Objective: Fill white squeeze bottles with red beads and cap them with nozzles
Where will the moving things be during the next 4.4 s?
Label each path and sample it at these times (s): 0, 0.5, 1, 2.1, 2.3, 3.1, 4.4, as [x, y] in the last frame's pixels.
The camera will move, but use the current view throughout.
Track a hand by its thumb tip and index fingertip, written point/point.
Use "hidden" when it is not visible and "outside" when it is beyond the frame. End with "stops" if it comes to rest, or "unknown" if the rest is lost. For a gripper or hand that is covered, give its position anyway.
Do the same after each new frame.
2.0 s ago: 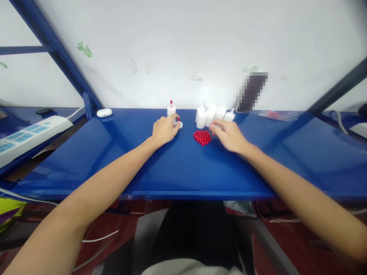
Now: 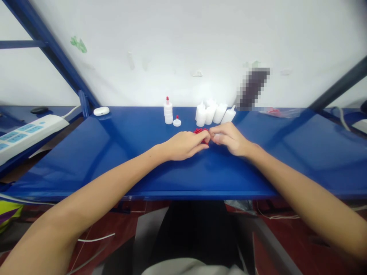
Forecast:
white nozzle cap: [217, 137] [213, 141] [211, 141] [177, 118] [178, 117] [172, 116] [182, 120]
left hand: [207, 147]/[206, 145] [211, 141]/[212, 139] [209, 141]/[210, 139] [176, 113]/[176, 111] [177, 114]/[178, 109] [174, 118]/[176, 112] [184, 125]/[183, 111]
right hand: [214, 139]/[216, 145] [209, 139]/[214, 148] [205, 137]/[213, 148] [210, 123]/[209, 131] [213, 121]/[211, 130] [212, 123]/[211, 133] [208, 125]/[210, 136]

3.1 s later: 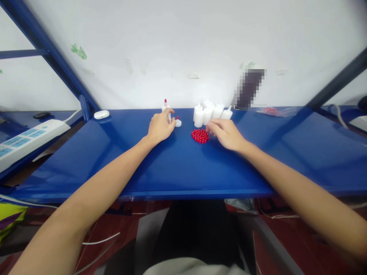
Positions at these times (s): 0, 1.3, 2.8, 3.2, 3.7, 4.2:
white nozzle stack with red tip: [166, 106] [164, 110] [165, 114] stops
white nozzle cap: [171, 118] [180, 122] stops
left hand: [173, 119]/[174, 114] [182, 126]/[182, 113] [201, 142]/[203, 142] [201, 139]/[204, 139] [202, 142]/[205, 143] [201, 142]/[206, 144]

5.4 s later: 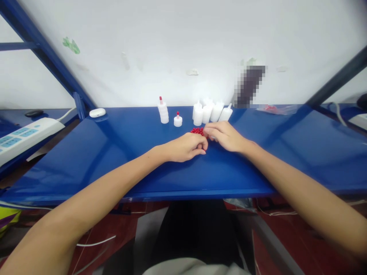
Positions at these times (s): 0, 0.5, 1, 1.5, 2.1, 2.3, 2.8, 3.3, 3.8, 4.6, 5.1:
white nozzle cap: hidden [213, 136] [209, 141] hidden hidden hidden [188, 106] [177, 110] [176, 113] [178, 115] [178, 116]
left hand: [204, 152]/[204, 154] [208, 141]/[206, 140] [206, 140]/[206, 139] [206, 140]/[207, 140] [207, 140]/[208, 141] [205, 139]/[207, 141] [182, 110]/[181, 109] [171, 110]/[172, 109] [172, 111]/[174, 110] [175, 109]/[177, 108] [210, 130]/[213, 131]
right hand: [205, 129]/[210, 141] [208, 128]/[211, 141] [204, 139]/[205, 144] [207, 138]/[208, 145] [208, 139]/[212, 144] [204, 137]/[210, 142] [209, 121]/[203, 127] [205, 127]/[199, 136] [203, 128]/[205, 141] [204, 128]/[202, 139] [207, 132]/[203, 145]

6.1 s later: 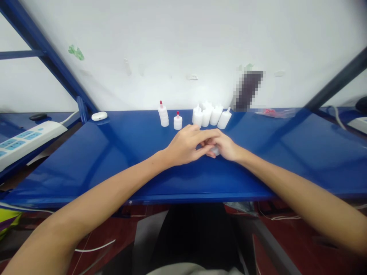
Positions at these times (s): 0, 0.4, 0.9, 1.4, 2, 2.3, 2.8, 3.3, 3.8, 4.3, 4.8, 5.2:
white nozzle cap: [194, 134] [186, 124] [178, 114] [178, 111] [177, 114] stops
white nozzle cap: [215, 151] [213, 148] [213, 131] [214, 123] [215, 124] [214, 121] [213, 125] [211, 126] [208, 128] [203, 121] hidden hidden
left hand: [212, 144]/[219, 135] [207, 142]/[222, 137] [175, 110]/[179, 107] [175, 108]/[177, 106] [183, 120]/[185, 122] [200, 146]/[199, 149] [200, 146]/[207, 144] [197, 149]/[202, 150] [199, 154]/[194, 153] [192, 126]/[192, 124] [191, 124]/[192, 121] [191, 126]/[193, 124]
right hand: [208, 145]/[208, 148] [204, 140]/[206, 148] [211, 135]/[205, 131] [209, 121]/[202, 119] [208, 123]/[205, 123] [210, 121]/[203, 120] [207, 125]/[201, 123] [207, 128]/[200, 128] [204, 130]/[199, 131] [201, 122]/[197, 126] [194, 119]/[198, 132] [193, 121]/[194, 131]

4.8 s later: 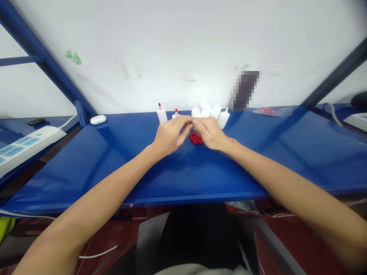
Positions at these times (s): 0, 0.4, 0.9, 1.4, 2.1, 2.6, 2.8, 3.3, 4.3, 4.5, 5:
white nozzle cap: hidden hidden hidden [196, 125] [178, 112] [174, 108] [174, 108] [176, 110] stops
stack of plain white nozzles: [196, 113] [196, 113] [196, 113] [196, 113] [196, 113] [197, 118] [192, 123] [183, 126] [185, 131] [185, 135] [180, 144]
left hand: [191, 125]/[192, 122] [191, 127]/[193, 125] [188, 127]/[191, 125] [190, 131]/[195, 129] [177, 110]/[175, 111] [173, 105]/[176, 103] [174, 104]/[177, 101] [174, 105]/[176, 105] [178, 119]/[177, 110] [175, 118]/[174, 106] [172, 113]/[178, 112]
right hand: [194, 120]/[198, 133] [193, 123]/[194, 132] [189, 126]/[192, 131] [190, 130]/[187, 129] [202, 118]/[197, 112] [196, 123]/[191, 117] [193, 125]/[187, 118] [185, 135]/[175, 129] [189, 131]/[182, 130] [188, 132]/[185, 131] [181, 139]/[174, 141]

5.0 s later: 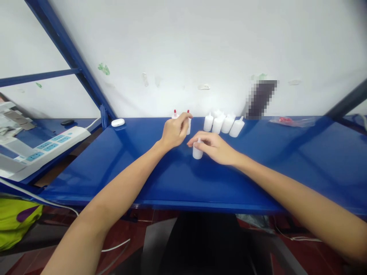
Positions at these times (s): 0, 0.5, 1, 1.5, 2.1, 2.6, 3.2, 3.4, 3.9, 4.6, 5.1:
stack of plain white nozzles: [197, 150] [198, 154] [222, 128] [221, 131] [220, 132] [221, 132] [219, 133] [220, 132] [219, 134] [221, 135] [223, 141]
left hand: [186, 120]/[192, 119] [197, 144]/[202, 140] [204, 151]/[209, 151] [207, 153]/[211, 152] [206, 153]/[209, 153] [206, 152]/[208, 154] [206, 153]/[205, 153] [206, 151]/[203, 151] [205, 152]/[201, 152] [206, 137]/[209, 132] [204, 139]/[213, 136]
right hand: [194, 145]/[187, 146] [194, 159]/[189, 159] [215, 132]/[210, 127] [212, 133]/[206, 131] [211, 134]/[205, 131] [210, 134]/[204, 132] [208, 135]/[203, 132] [207, 134]/[202, 131] [207, 135]/[203, 133] [209, 136]/[204, 140] [204, 138]/[208, 149]

